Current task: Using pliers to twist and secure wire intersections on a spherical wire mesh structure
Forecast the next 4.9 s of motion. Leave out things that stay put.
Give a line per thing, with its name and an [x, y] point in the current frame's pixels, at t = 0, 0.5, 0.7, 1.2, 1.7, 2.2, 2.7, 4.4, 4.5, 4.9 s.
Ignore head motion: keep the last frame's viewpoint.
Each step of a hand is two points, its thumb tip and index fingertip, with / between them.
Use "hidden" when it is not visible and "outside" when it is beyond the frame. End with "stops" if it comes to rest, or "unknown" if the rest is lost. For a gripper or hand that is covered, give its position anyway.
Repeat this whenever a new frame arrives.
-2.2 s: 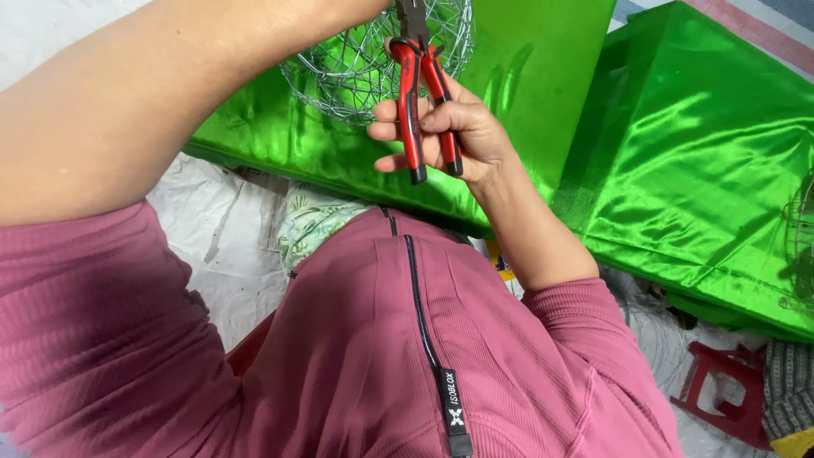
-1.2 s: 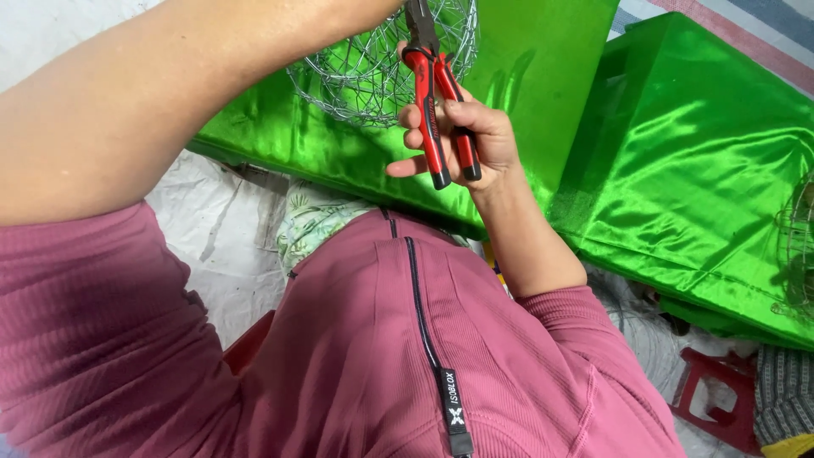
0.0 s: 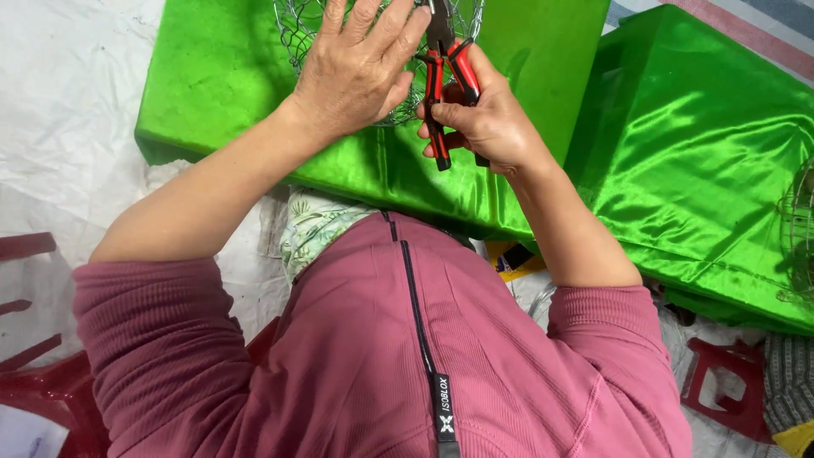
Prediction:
red and black pliers: [446, 71] [450, 75] [475, 77] [467, 81] [459, 79] [427, 91] [422, 71] [444, 125] [446, 124] [454, 74]
spherical wire mesh structure: [379, 45] [385, 49] [386, 50] [381, 60] [381, 61] [361, 50] [344, 1] hidden hidden [371, 53]
left hand: [403, 70]/[422, 9] [378, 58]/[393, 24] [411, 55]/[386, 33] [378, 15]/[345, 39] outside/[334, 27] outside/[344, 13] outside unknown
right hand: [428, 106]/[437, 51] [447, 119]/[442, 50] [468, 124]/[461, 53] [463, 126]/[459, 46] [456, 129]/[455, 51] [422, 130]/[422, 61] [417, 121]/[414, 50] [443, 172]/[438, 102] [442, 170]/[438, 102] [422, 108]/[432, 46]

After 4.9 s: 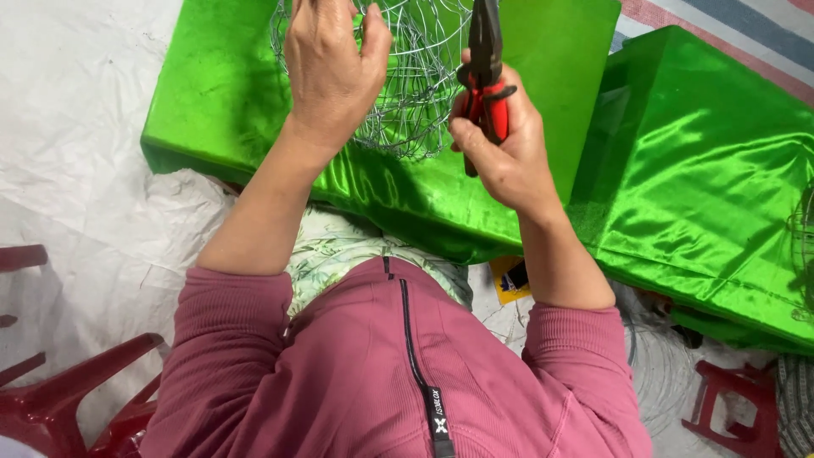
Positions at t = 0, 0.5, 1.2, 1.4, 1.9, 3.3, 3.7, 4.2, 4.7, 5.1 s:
red and black pliers: [485, 87] [430, 11] [427, 19] [419, 13] [436, 26] [452, 57] [472, 106] [429, 215] [438, 184] [468, 110]
spherical wire mesh structure: [397, 66] [390, 69] [392, 75] [392, 80] [385, 77] [382, 79] [395, 72] [390, 69] [369, 68] [369, 68]
left hand: [371, 9]/outside outside/[354, 26] [372, 7]/outside [369, 6]/[363, 8] [393, 17]/[344, 10] [345, 35]/[364, 26] [392, 42]/[370, 34] [392, 56]/[368, 64] [428, 166]/[423, 169] [393, 85]/[378, 51]
right hand: [451, 120]/[463, 58] [415, 23]/outside [414, 40]/[410, 9] [397, 27]/[404, 25] [405, 22]/[405, 15] [433, 72]/[438, 24] [457, 128]/[462, 75] [430, 223]/[416, 203] [438, 212]/[436, 195] [479, 163]/[455, 140]

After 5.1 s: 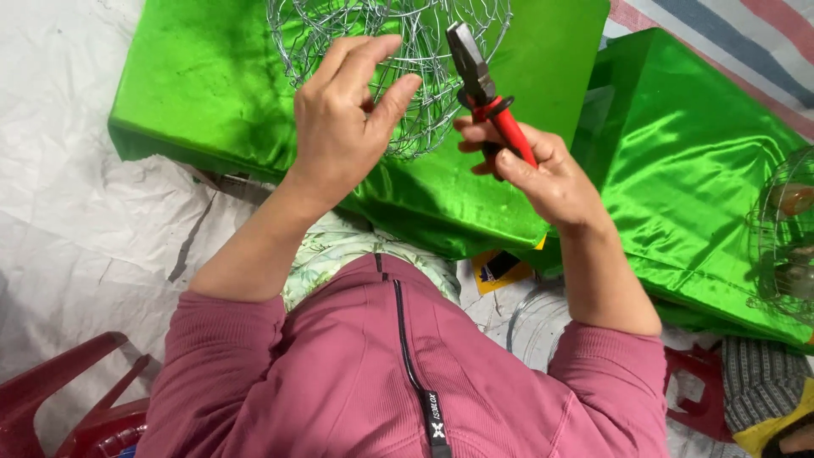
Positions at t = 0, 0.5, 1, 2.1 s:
red and black pliers: [487, 104] [483, 54] [472, 50] [481, 45]
left hand: [413, 75]/[398, 37] [405, 57]/[398, 29] [407, 59]/[404, 35] [414, 60]/[403, 59]
right hand: [497, 159]/[469, 134] [491, 119]/[488, 67] [483, 106]/[499, 85] [499, 89]/[502, 27]

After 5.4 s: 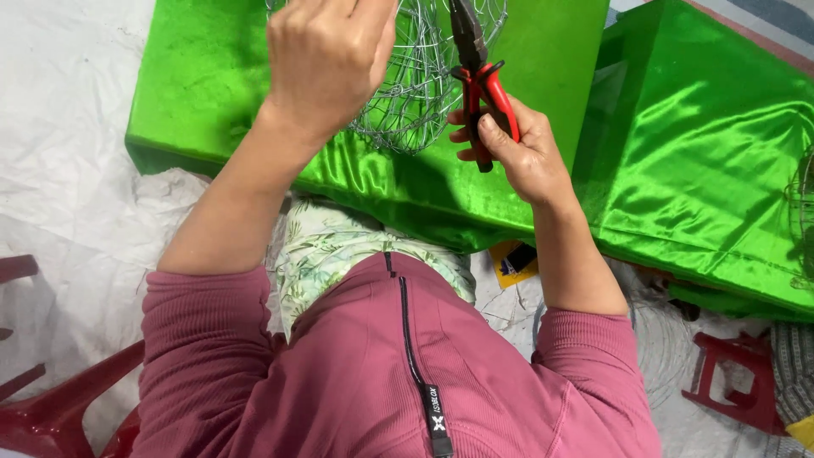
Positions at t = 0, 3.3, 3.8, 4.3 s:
red and black pliers: [480, 80] [507, 123] stops
spherical wire mesh structure: [404, 61] [374, 65] [373, 78] [376, 81]
right hand: [480, 120]/[468, 91] [395, 44]/[397, 3] [395, 66]/[382, 29] [401, 56]/[380, 30]

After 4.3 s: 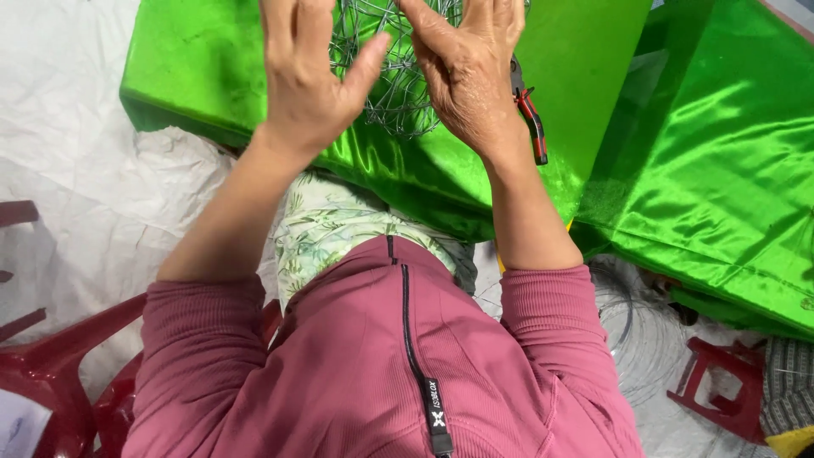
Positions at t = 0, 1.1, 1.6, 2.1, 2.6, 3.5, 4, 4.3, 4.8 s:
spherical wire mesh structure: [388, 48] [399, 44] [397, 55] [397, 42] [401, 43] [405, 36] [400, 32] [400, 27] [399, 39]
right hand: [419, 21]/outside [434, 47]/outside [432, 41]/[428, 27] [417, 47]/outside [410, 47]/outside [423, 43]/outside [408, 56]/outside [410, 55]/outside [416, 56]/outside

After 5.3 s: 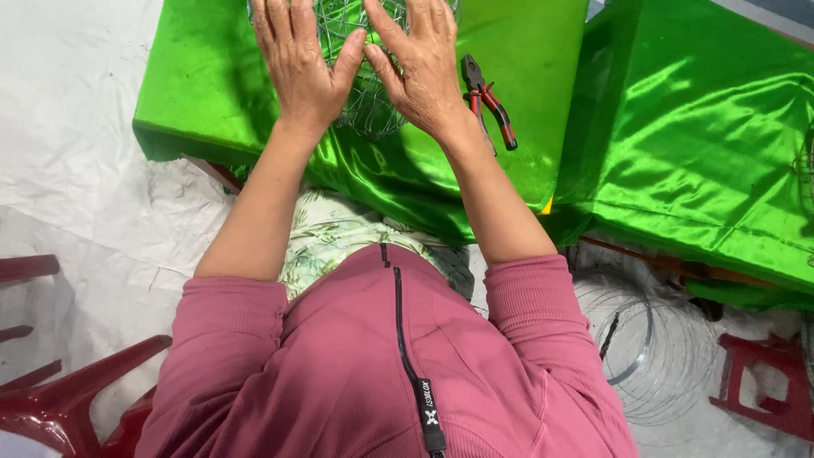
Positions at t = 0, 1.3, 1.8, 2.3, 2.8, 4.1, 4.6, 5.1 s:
spherical wire mesh structure: [356, 45] [344, 41] [347, 21] [353, 25] [354, 22] outside outside [382, 9]
left hand: [361, 30]/outside [357, 39]/outside [343, 32]/outside [329, 34]/outside [250, 6]/outside outside outside [299, 15]/outside
right hand: [367, 43]/outside [362, 54]/[363, 2] [381, 38]/outside [405, 5]/outside outside outside outside outside

